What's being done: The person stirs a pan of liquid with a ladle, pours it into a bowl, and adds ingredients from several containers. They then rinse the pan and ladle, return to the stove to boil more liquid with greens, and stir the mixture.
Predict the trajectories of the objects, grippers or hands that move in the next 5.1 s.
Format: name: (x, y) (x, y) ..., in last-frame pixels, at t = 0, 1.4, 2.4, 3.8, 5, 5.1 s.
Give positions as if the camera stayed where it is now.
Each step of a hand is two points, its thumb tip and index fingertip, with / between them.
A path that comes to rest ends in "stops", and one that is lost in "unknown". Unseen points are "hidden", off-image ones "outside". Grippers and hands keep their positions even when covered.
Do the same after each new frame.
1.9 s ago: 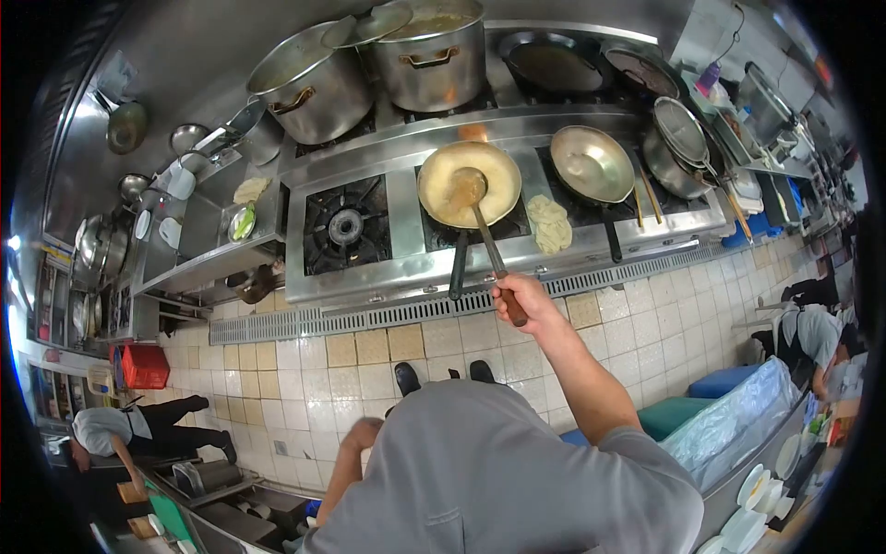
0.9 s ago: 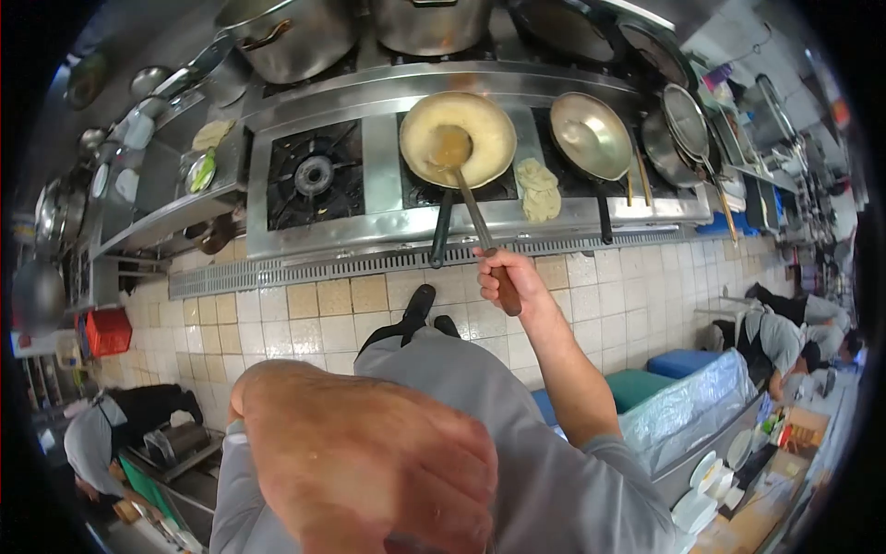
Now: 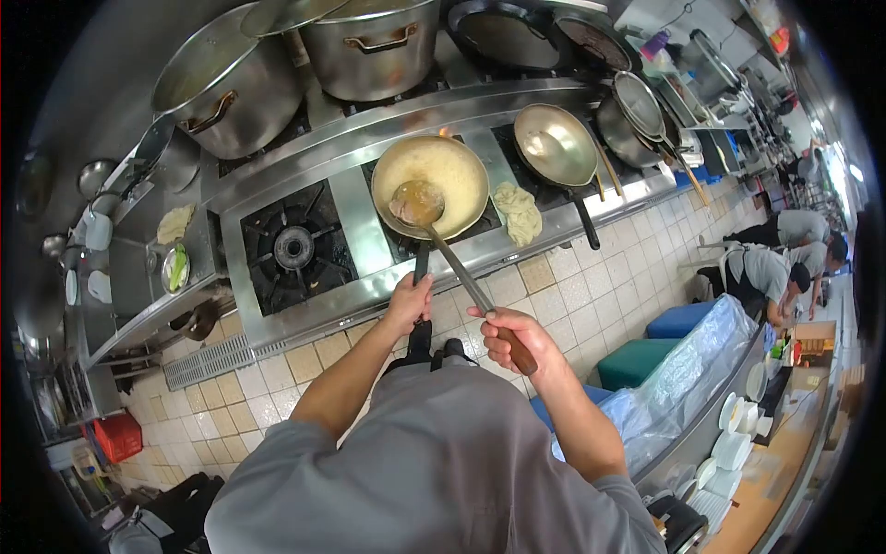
steel frying pan with black handle: (431, 194) (686, 360) (758, 373) (769, 343) (766, 361) (766, 362)
long steel ladle with wooden handle: (457, 267) (699, 421) (770, 413) (761, 362) (781, 384) (780, 391)
left hand: (431, 276)/(430, 282) (648, 386)/(643, 386) (746, 361)/(744, 358) (761, 317)/(761, 313) (762, 333)/(760, 330) (762, 334)/(760, 331)
right hand: (493, 316)/(474, 313) (686, 450)/(681, 441) (765, 428)/(763, 420) (757, 357)/(755, 363) (781, 389)/(778, 384) (779, 396)/(776, 390)

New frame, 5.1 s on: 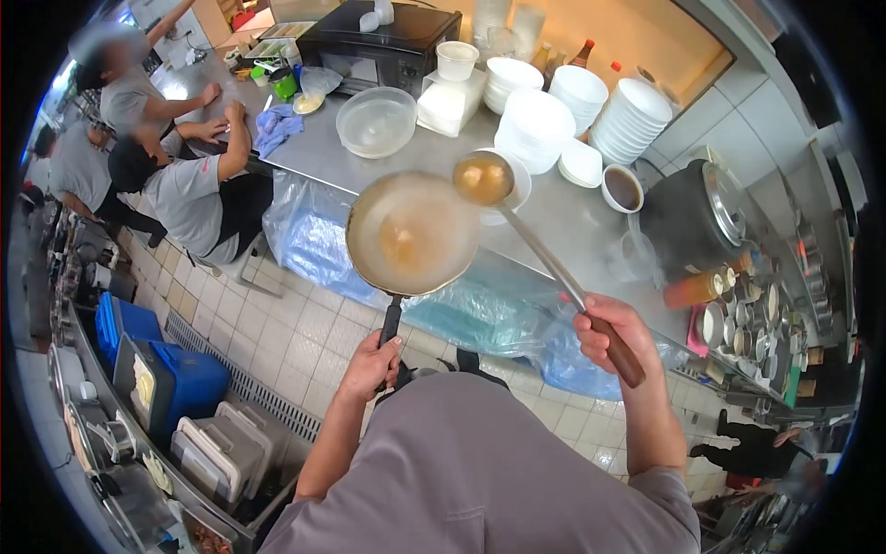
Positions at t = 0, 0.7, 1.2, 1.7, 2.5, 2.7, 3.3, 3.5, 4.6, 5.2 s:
steel frying pan with black handle: (413, 238) (397, 237) (380, 242) (399, 255) (413, 237) (414, 240) (443, 202) (456, 183) (521, 147) (515, 133)
long steel ladle with wooden handle: (543, 253) (551, 244) (481, 285) (479, 323) (560, 237) (559, 240) (592, 232) (593, 229) (600, 231) (590, 242)
left hand: (400, 340)/(396, 346) (392, 340)/(388, 348) (388, 343)/(385, 351) (399, 351)/(397, 360) (412, 336)/(409, 344) (410, 338)/(407, 345) (429, 303)/(425, 312) (441, 282)/(436, 292) (485, 249)/(468, 237) (474, 267)/(456, 251)
right hand: (592, 301)/(568, 301) (561, 301)/(571, 279) (513, 337)/(509, 322) (531, 350)/(506, 353) (579, 277)/(572, 278) (569, 291)/(563, 279) (602, 305)/(607, 274) (607, 302)/(610, 273) (617, 286)/(616, 259) (599, 310)/(609, 277)

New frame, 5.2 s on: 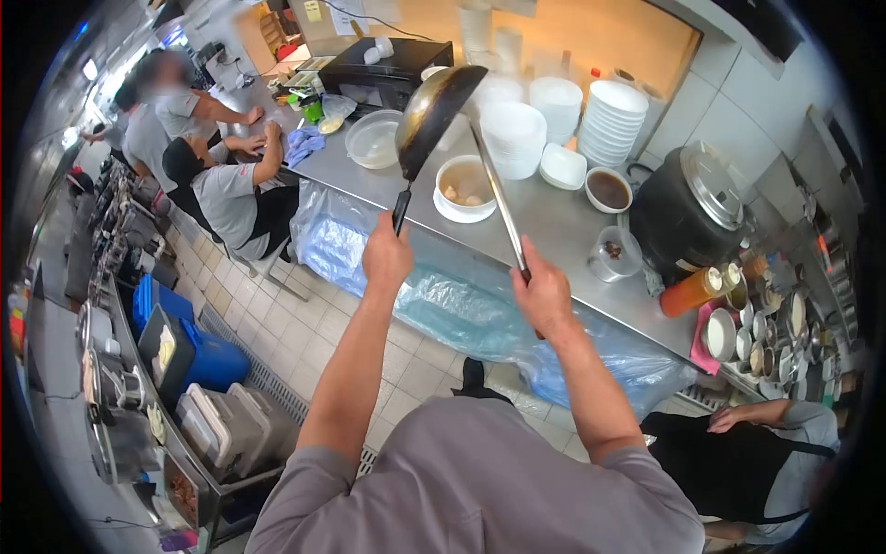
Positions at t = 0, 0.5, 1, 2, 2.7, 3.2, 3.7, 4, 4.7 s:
steel frying pan with black handle: (433, 120) (371, 392) (378, 508) outside hidden hidden hidden hidden hidden
long steel ladle with wooden handle: (500, 201) (403, 376) (355, 463) outside hidden hidden hidden hidden hidden
left hand: (404, 229)/(392, 217) (403, 429)/(405, 438) (479, 536)/(483, 536) outside outside unknown
right hand: (518, 269)/(528, 236) (449, 396)/(438, 380) (447, 458)/(421, 446) outside outside unknown

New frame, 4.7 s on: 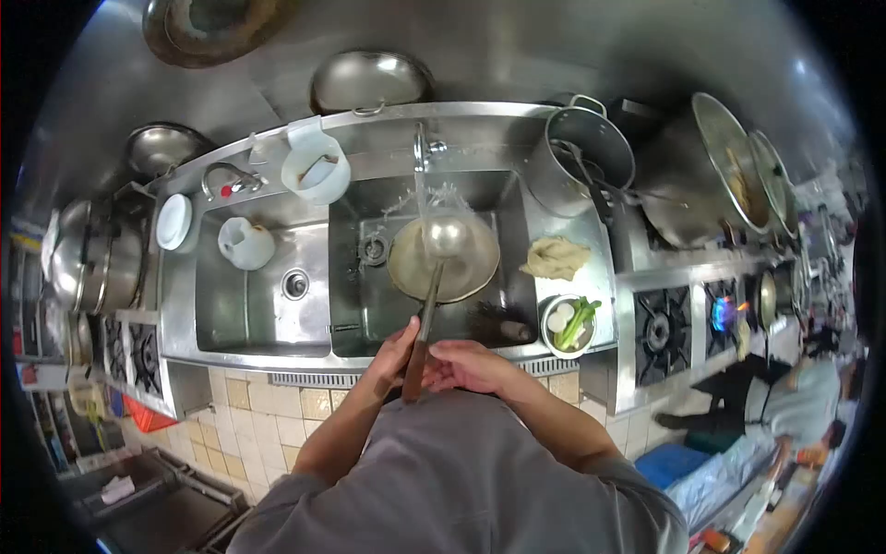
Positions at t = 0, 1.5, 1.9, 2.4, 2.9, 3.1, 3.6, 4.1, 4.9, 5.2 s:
steel frying pan with black handle: (443, 260) (421, 305) (434, 284) (381, 288) (367, 316) (450, 338) (642, 384) (716, 358) (748, 342) (735, 342)
long steel ladle with wooden handle: (431, 305) (484, 390) (573, 465) (620, 544) (686, 508) (737, 456) (784, 224) (799, 254) (801, 403) (753, 412)
left hand: (413, 318)/(431, 332) (379, 341)/(386, 348) (400, 346)/(394, 348) (402, 343)/(394, 345) (411, 332)/(417, 344) (461, 376)/(464, 389) (597, 482)/(595, 478) (675, 438)/(673, 435) (709, 410)/(705, 404) (696, 417)/(692, 407)
right hand: (434, 345)/(425, 354) (489, 451)/(496, 419) (557, 520)/(561, 519) outside (661, 514)/(657, 517) (707, 480)/(701, 482) (777, 243)/(772, 244) (808, 248)/(810, 256) (806, 403)/(801, 406) (747, 441)/(742, 436)

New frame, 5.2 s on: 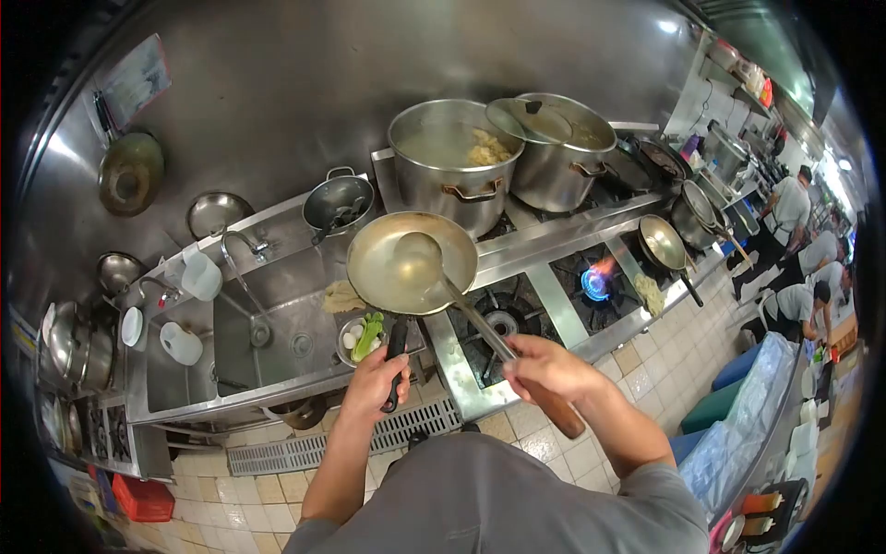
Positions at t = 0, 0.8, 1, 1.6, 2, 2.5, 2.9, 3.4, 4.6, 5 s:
steel frying pan with black handle: (411, 267) (418, 271) (417, 271) (422, 252) (416, 259) (410, 268) (416, 263) (417, 254) (403, 270) (402, 262)
long steel ladle with wooden handle: (482, 325) (461, 155) (475, 148) (488, 145) (479, 272) (510, 255) (466, 156) (469, 138) (466, 299) (460, 165)
left hand: (404, 359)/(407, 353) (411, 364)/(415, 359) (408, 361)/(412, 357) (411, 338)/(414, 334) (406, 343)/(405, 345) (398, 357)/(395, 362) (402, 353)/(401, 356) (400, 339)/(402, 339) (376, 359)/(374, 367) (379, 351)/(376, 358)
right hand: (507, 368)/(502, 366) (465, 148)/(470, 149) (479, 135)/(483, 139) (516, 131)/(512, 137) (523, 277)/(501, 288) (553, 324)/(541, 277) (464, 166)/(467, 169) (491, 117)/(489, 124) (502, 378)/(500, 323) (463, 175)/(461, 169)

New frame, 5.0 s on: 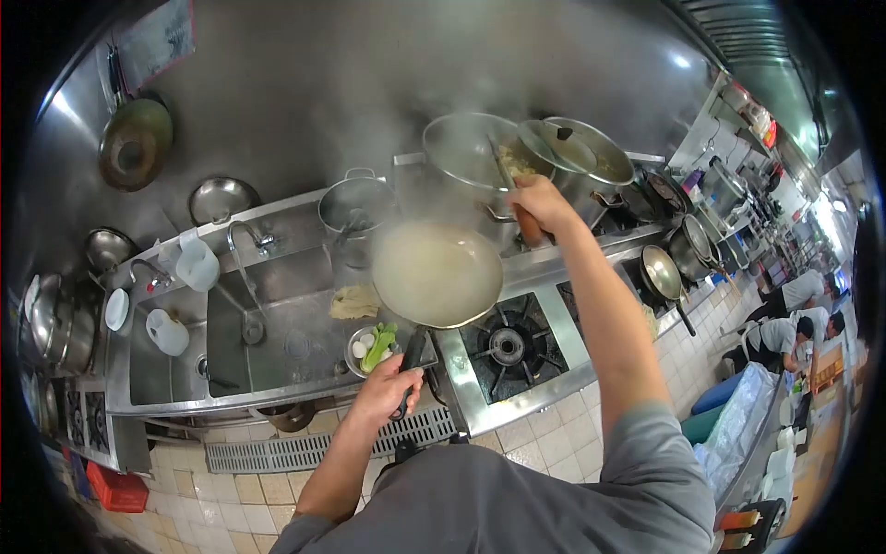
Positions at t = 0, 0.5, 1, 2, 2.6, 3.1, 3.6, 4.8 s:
steel frying pan with black handle: (436, 277) (446, 272) (502, 296) (622, 312) (612, 306) stops
long steel ladle with wooden handle: (508, 187) (528, 174) (638, 306) (696, 446) (617, 535) (633, 495) (614, 462) (614, 529)
small steel bowl of greens and white balls: (371, 349) (371, 349) (371, 349) (371, 349) (371, 349) (371, 349) (371, 349) (634, 303)
left hand: (419, 371)/(416, 378) (427, 364)/(422, 371) (490, 387)/(490, 381) (629, 375)/(629, 372) (623, 355)/(620, 358) (585, 376)/(579, 378) (381, 392)/(381, 393) (628, 310)/(628, 309)
right hand: (512, 197)/(508, 191) (549, 162)/(541, 167) (671, 319)/(629, 308) (684, 483)/(689, 469) (608, 549)/(608, 552) (631, 493)/(628, 495) (616, 467)/(614, 467) (609, 536)/(611, 533)

